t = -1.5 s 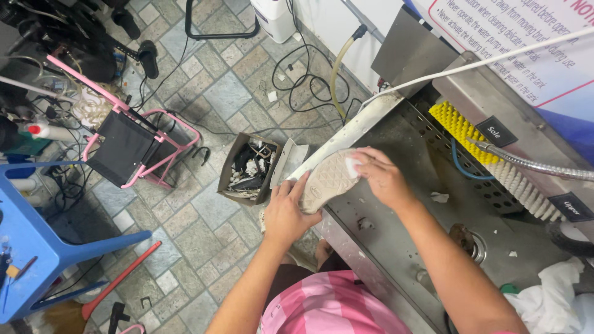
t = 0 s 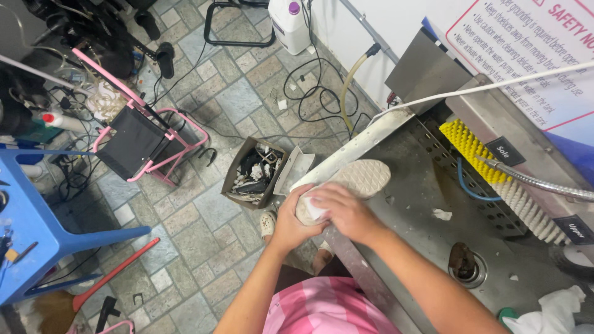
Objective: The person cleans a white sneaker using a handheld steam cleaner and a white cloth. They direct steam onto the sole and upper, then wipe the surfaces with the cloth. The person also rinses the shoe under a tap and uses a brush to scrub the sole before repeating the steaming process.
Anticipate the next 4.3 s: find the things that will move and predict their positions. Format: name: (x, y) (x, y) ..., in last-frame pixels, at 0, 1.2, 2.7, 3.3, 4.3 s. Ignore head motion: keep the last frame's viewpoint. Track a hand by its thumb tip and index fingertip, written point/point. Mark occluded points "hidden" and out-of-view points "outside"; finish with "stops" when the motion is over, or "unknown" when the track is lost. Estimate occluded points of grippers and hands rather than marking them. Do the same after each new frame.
white sneaker: (345, 186) (320, 200) (330, 202) (317, 206) (333, 200)
small white sponge pad: (314, 208) (334, 188) (322, 213) (314, 187) (309, 201)
left hand: (325, 224)/(312, 186) (321, 225)/(312, 187) (324, 230)/(320, 190) (323, 226)/(322, 191) (327, 225)/(327, 193)
right hand: (329, 211)/(321, 199) (340, 195)/(333, 187) (321, 219)/(325, 211) (317, 195)/(322, 192) (324, 205)/(316, 201)

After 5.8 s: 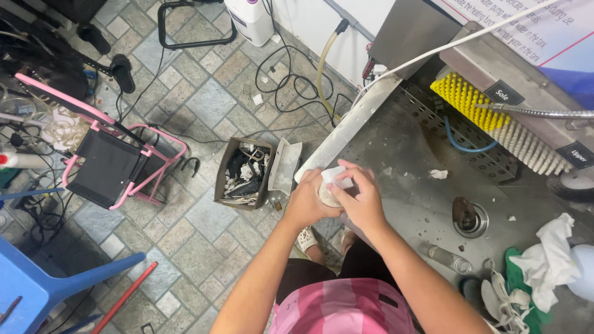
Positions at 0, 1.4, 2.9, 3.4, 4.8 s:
white sneaker: (334, 190) (344, 185) (342, 190) (353, 186) (346, 184)
small white sponge pad: (335, 177) (345, 199) (357, 179) (375, 186) (415, 210)
left hand: (341, 211)/(336, 178) (345, 211)/(338, 173) (346, 214)/(340, 171) (355, 187)/(352, 165) (275, 170)/(294, 176)
right hand: (333, 188)/(339, 179) (346, 209)/(344, 204) (356, 187)/(359, 180) (375, 192)/(375, 185) (409, 208)/(421, 199)

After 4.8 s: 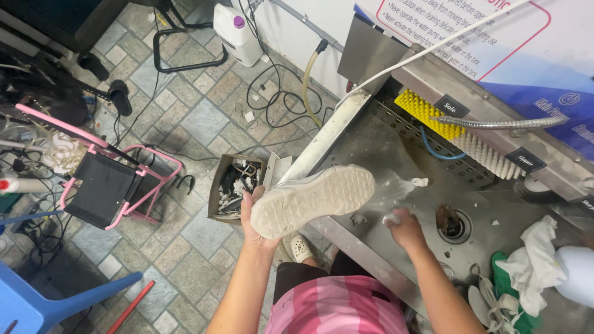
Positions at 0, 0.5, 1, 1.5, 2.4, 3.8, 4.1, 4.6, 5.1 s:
white sneaker: (312, 200) (328, 203) (341, 189) (345, 167) (375, 165) (374, 162) (378, 159) (375, 158) (387, 187)
small white sponge pad: (391, 220) (385, 246) (392, 244) stops
left hand: (244, 192)/(263, 196) (248, 192)/(269, 206) (289, 173)/(302, 173) (305, 136)/(314, 140) (351, 143)/(357, 152) (376, 109)/(391, 115) (377, 101)/(393, 106) (379, 100)/(396, 106) (376, 137)/(396, 146)
right hand: (385, 218)/(397, 209) (380, 230)/(386, 240) (483, 174)/(494, 170) outside (383, 157)/(379, 151) (376, 171)/(398, 158) (398, 152)/(402, 146) (392, 153)/(398, 149) (369, 225)/(402, 201)

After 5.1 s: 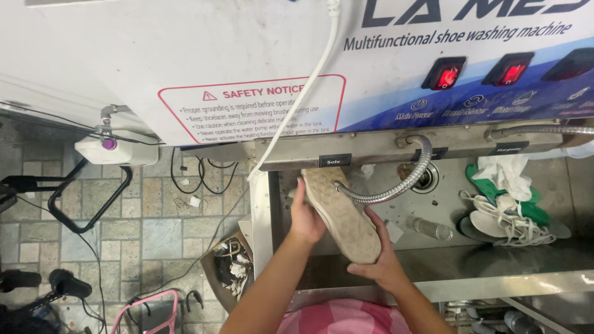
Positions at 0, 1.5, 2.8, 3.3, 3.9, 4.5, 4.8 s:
white sneaker: (342, 215) (342, 247) (377, 208) (378, 190) (378, 226) (361, 230) (368, 233)
left hand: (298, 178)/(322, 168) (318, 237)/(301, 203) (344, 157)/(354, 154) (351, 130)/(369, 126) (378, 225)/(352, 176) (373, 261)/(348, 189) (384, 271)/(367, 201)
right hand: (352, 269)/(364, 214) (387, 253)/(366, 237) (383, 243)/(392, 200) (372, 202)/(390, 163) (382, 274)/(395, 225) (375, 283)/(384, 229) (369, 270)/(376, 221)

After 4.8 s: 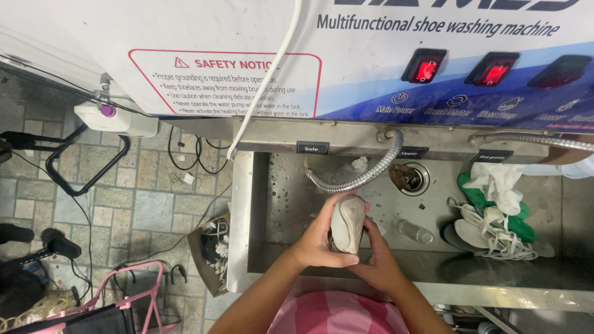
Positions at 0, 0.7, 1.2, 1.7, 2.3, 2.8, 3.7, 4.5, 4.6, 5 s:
white sneaker: (347, 225) (324, 244) (297, 241) (294, 234) (290, 227) (295, 229) (312, 237) (354, 209) (353, 194) (342, 176)
small white sponge pad: hidden hidden (351, 218) (302, 231) (290, 216) (295, 214) (332, 200) (337, 214) (338, 216) (341, 223)
left hand: (355, 262)/(349, 192) (341, 270)/(338, 221) (310, 263)/(305, 218) (309, 256)/(303, 214) (303, 251)/(300, 212) (308, 250)/(303, 210) (327, 264)/(318, 216) (338, 142)/(352, 146) (336, 130)/(351, 132) (331, 110)/(345, 112)
right hand: (345, 262)/(359, 215) (353, 240)/(367, 216) (349, 218)/(355, 205) (304, 247)/(298, 235) (299, 226)/(297, 218) (298, 219)/(297, 212) (334, 205)/(336, 198) (356, 222)/(359, 192) (361, 204)/(368, 173) (356, 169)/(363, 148)

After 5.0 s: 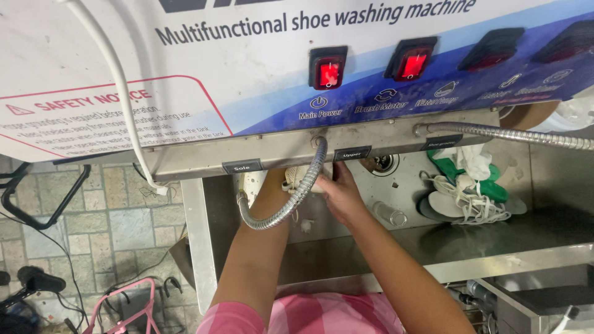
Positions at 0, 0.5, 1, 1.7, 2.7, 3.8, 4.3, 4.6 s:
white sneaker: (308, 179) (331, 191) (341, 218) (345, 216) (330, 178) (338, 222) (336, 199) (333, 212)
left hand: (288, 111)/(304, 110) (296, 118)/(310, 119) (307, 167)/(313, 165) (331, 200)/(322, 192) (290, 116)/(310, 116) (301, 186)/(334, 177) (292, 151)/(340, 153) (290, 170)/(337, 164)
right hand: (315, 174)/(322, 149) (332, 206)/(334, 175) (361, 252)/(372, 206) (360, 231)/(351, 213) (335, 183)/(336, 161) (358, 272)/(363, 265) (344, 241)/(352, 238) (346, 264)/(356, 259)

